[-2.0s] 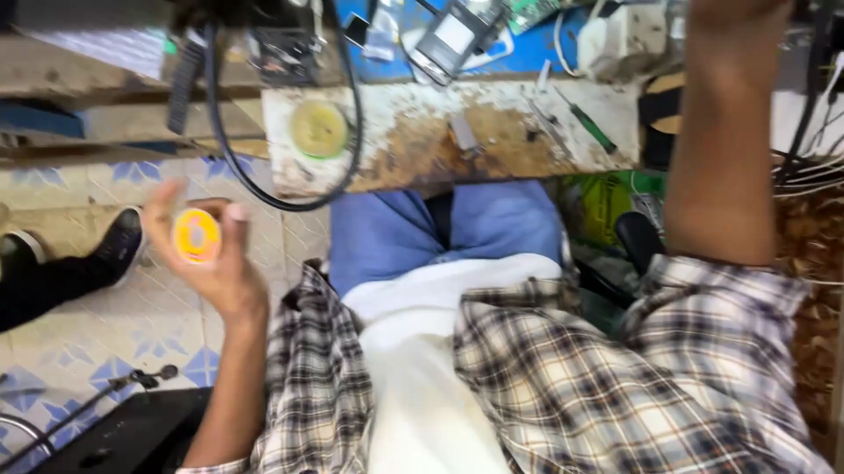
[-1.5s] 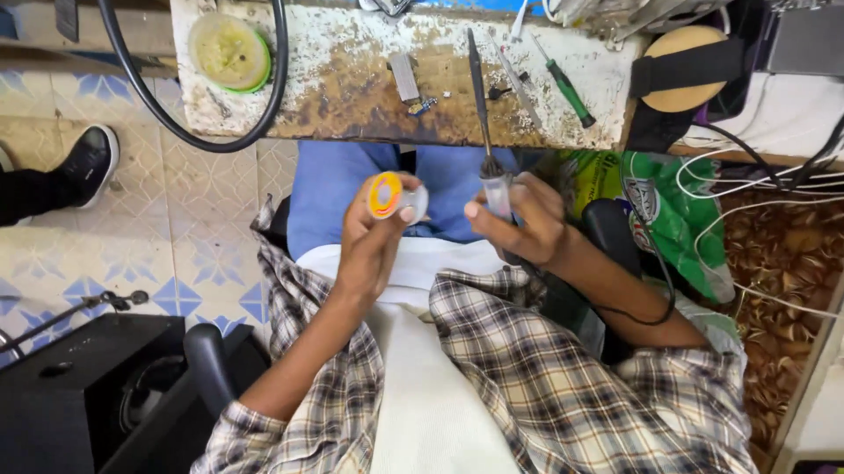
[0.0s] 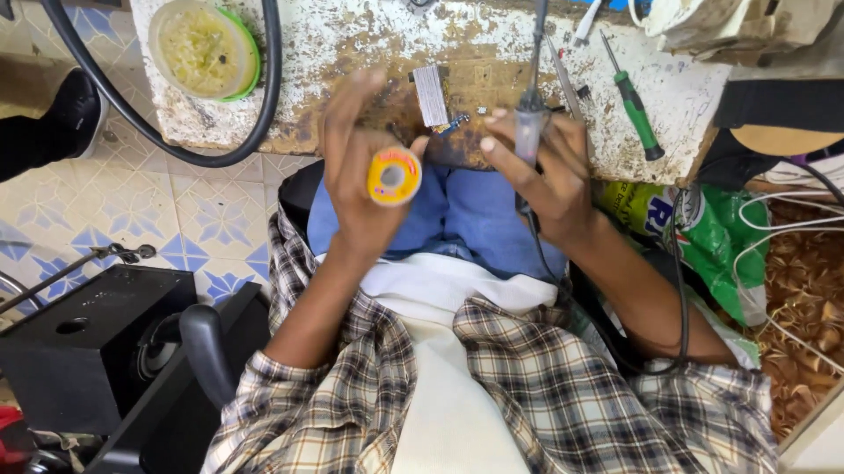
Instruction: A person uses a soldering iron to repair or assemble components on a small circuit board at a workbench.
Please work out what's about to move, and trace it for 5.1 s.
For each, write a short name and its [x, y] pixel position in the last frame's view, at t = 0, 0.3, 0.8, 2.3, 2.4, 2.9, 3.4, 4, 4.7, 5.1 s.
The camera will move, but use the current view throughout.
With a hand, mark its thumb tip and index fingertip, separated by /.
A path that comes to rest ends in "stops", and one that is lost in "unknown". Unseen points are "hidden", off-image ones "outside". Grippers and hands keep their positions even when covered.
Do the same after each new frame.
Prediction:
solder spool with yellow label: [393, 176] [403, 141] [373, 148] [379, 158] [377, 159] [365, 158] [374, 204] [386, 199] stops
soldering iron: [530, 126] [496, 84] [494, 103] [483, 123] [481, 127] [485, 130] [607, 206] [596, 175] [565, 197] [545, 204]
grey ribbed metal block: [430, 95] [430, 97] [408, 107] [411, 119] stops
small blue circuit board: [454, 125] [451, 127] [438, 139] [434, 148] [433, 149] [432, 151] stops
left hand: [431, 140]/[406, 152] [448, 125]/[411, 124] [427, 136]/[383, 132] [425, 151]/[385, 147] [424, 152]/[384, 148] [419, 154]/[379, 138] [426, 204]/[396, 178] [436, 220]/[423, 179] [428, 191]/[422, 185] [430, 193]/[424, 185]
right hand: [489, 151]/[482, 139] [462, 122]/[462, 109] [451, 133]/[454, 124] [454, 153]/[447, 141] [458, 156]/[444, 145] [441, 165]/[447, 148] [604, 266]/[610, 231] [614, 185]/[633, 167] [569, 204]/[580, 192] [549, 214]/[560, 199]

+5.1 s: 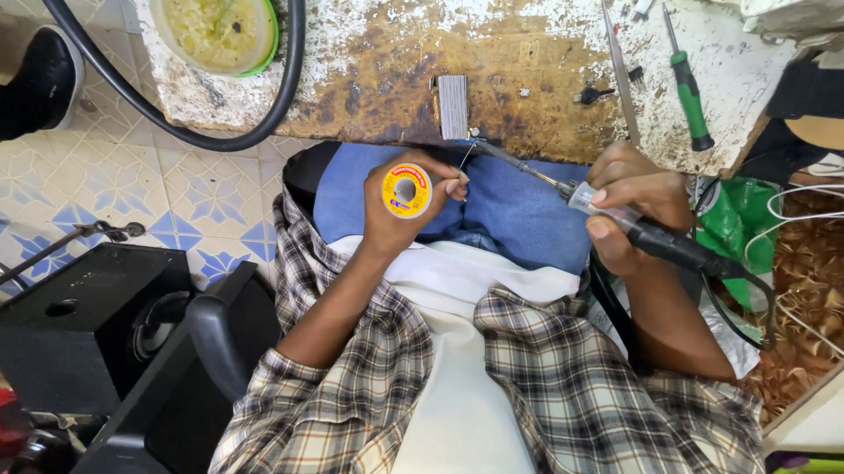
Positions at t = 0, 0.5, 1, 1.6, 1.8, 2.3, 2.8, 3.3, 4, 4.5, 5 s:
soldering iron: [589, 200] [619, 189] [630, 153] [622, 152] [620, 153] [608, 178] [601, 187] [596, 192] [594, 191] [616, 206] [573, 221]
right hand: [594, 211]/[606, 195] [606, 212]/[631, 189] [645, 149]/[647, 142] [636, 145]/[631, 139] [634, 145]/[630, 138] [617, 180]/[628, 165] [597, 192]/[614, 177] [590, 198]/[603, 182] [589, 199]/[600, 182] [617, 219]/[637, 196] [572, 254]/[565, 227]

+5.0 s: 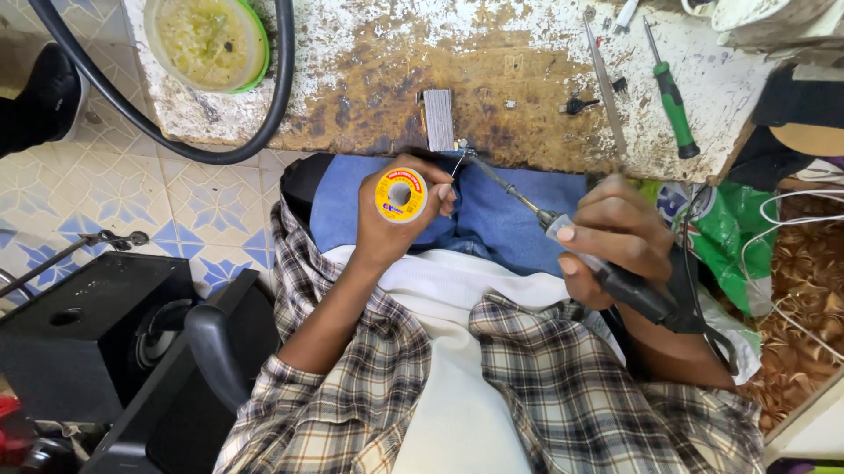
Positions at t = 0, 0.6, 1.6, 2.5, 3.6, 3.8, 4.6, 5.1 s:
solder spool with yellow label: [401, 195] [401, 194] [401, 194] [402, 195] [412, 199] [415, 197] [419, 191] [419, 190]
soldering iron: [562, 229] [551, 232] [584, 197] [589, 190] [613, 189] [611, 187] [607, 182] [603, 181]
left hand: [449, 194]/[450, 179] [449, 191]/[450, 180] [451, 194]/[452, 181] [451, 194]/[453, 180] [461, 188]/[450, 184] stops
right hand: [561, 261]/[554, 235] [555, 261]/[537, 240] [594, 206]/[599, 192] [606, 188]/[610, 180] [632, 191]/[631, 175] [627, 186]/[627, 172] [625, 174]/[618, 168] [618, 177]/[616, 168]

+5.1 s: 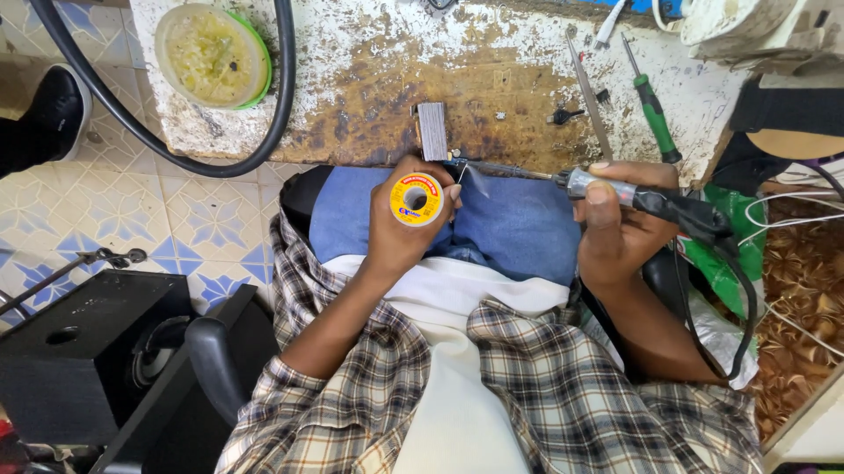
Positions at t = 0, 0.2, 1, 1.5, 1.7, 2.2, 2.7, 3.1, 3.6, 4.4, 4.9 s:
soldering iron: [589, 186] [591, 188] [556, 239] [550, 236] [550, 237] [548, 241] [557, 235] stops
right hand: [603, 181]/[602, 173] [607, 184]/[608, 176] [561, 263]/[541, 249] [557, 265]/[534, 248] [556, 265]/[533, 249] [553, 269]/[529, 255] [566, 263]/[542, 246] [560, 264]/[535, 246] [556, 266]/[533, 248] [556, 261]/[532, 248] [562, 266]/[539, 248]

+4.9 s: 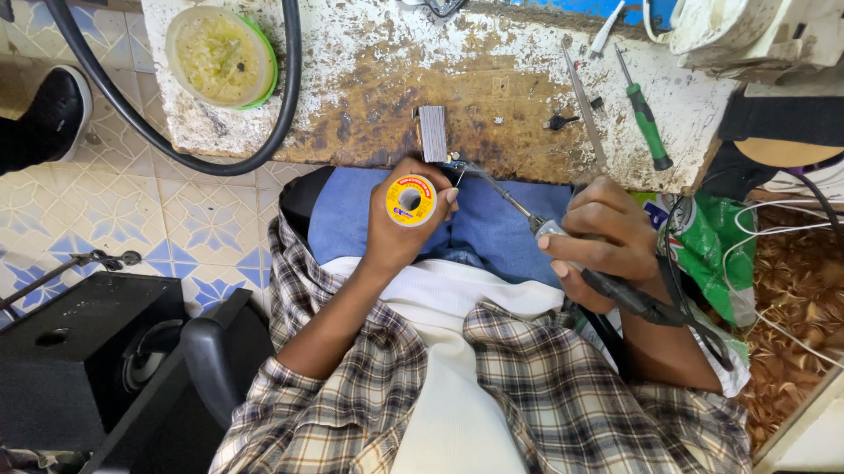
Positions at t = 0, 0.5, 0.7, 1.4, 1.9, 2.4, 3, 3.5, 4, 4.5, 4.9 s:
solder spool with yellow label: [410, 200] [379, 211] [337, 175] [361, 46] [372, 65] stops
soldering iron: [551, 236] [554, 241] [570, 251] outside [586, 217] [496, 127] [504, 133] [504, 138] [513, 138] [592, 212] [597, 238]
grey ribbed metal block: [433, 134] [433, 134] [433, 134] [433, 134] [433, 134] [419, 120] [429, 108] stops
small blue circuit board: [454, 163] [454, 163] [454, 163] [454, 163] [454, 163] [450, 163] [459, 167] [459, 170] [458, 180] [458, 168] [473, 166]
left hand: [455, 190]/[449, 185] [433, 195]/[421, 189] [398, 150]/[367, 129] [398, 62]/outside [459, 177]/[451, 115] [453, 144]/[434, 78] [454, 172]/[460, 152] [453, 175]/[458, 167] [456, 188]/[461, 183] [462, 183]/[469, 202] [473, 178]/[478, 202]
right hand: [559, 265]/[537, 248] [559, 270]/[535, 253] [571, 284]/[560, 262] [834, 284]/outside [555, 236]/[534, 225] [473, 164]/[467, 152] [482, 173]/[467, 147] [480, 173]/[468, 154] [480, 180]/[476, 161] [564, 267]/[578, 224] [610, 260]/[622, 242]

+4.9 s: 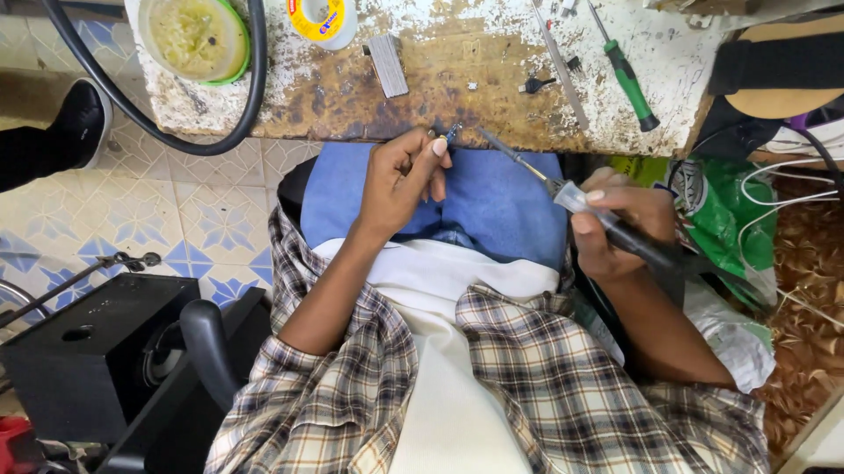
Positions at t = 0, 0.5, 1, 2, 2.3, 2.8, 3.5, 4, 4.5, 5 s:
soldering iron: [572, 199] [559, 202] [553, 200] [555, 193] [552, 197] [554, 221] [606, 256] [548, 228] [536, 218] [537, 217]
right hand: [584, 219]/[598, 202] [557, 216]/[569, 205] [558, 213]/[563, 205] [567, 207]/[569, 195] [561, 210]/[564, 197] [559, 244]/[563, 231] [609, 295]/[620, 269] [544, 258]/[543, 236] [533, 246]/[531, 226] [534, 245]/[531, 224]

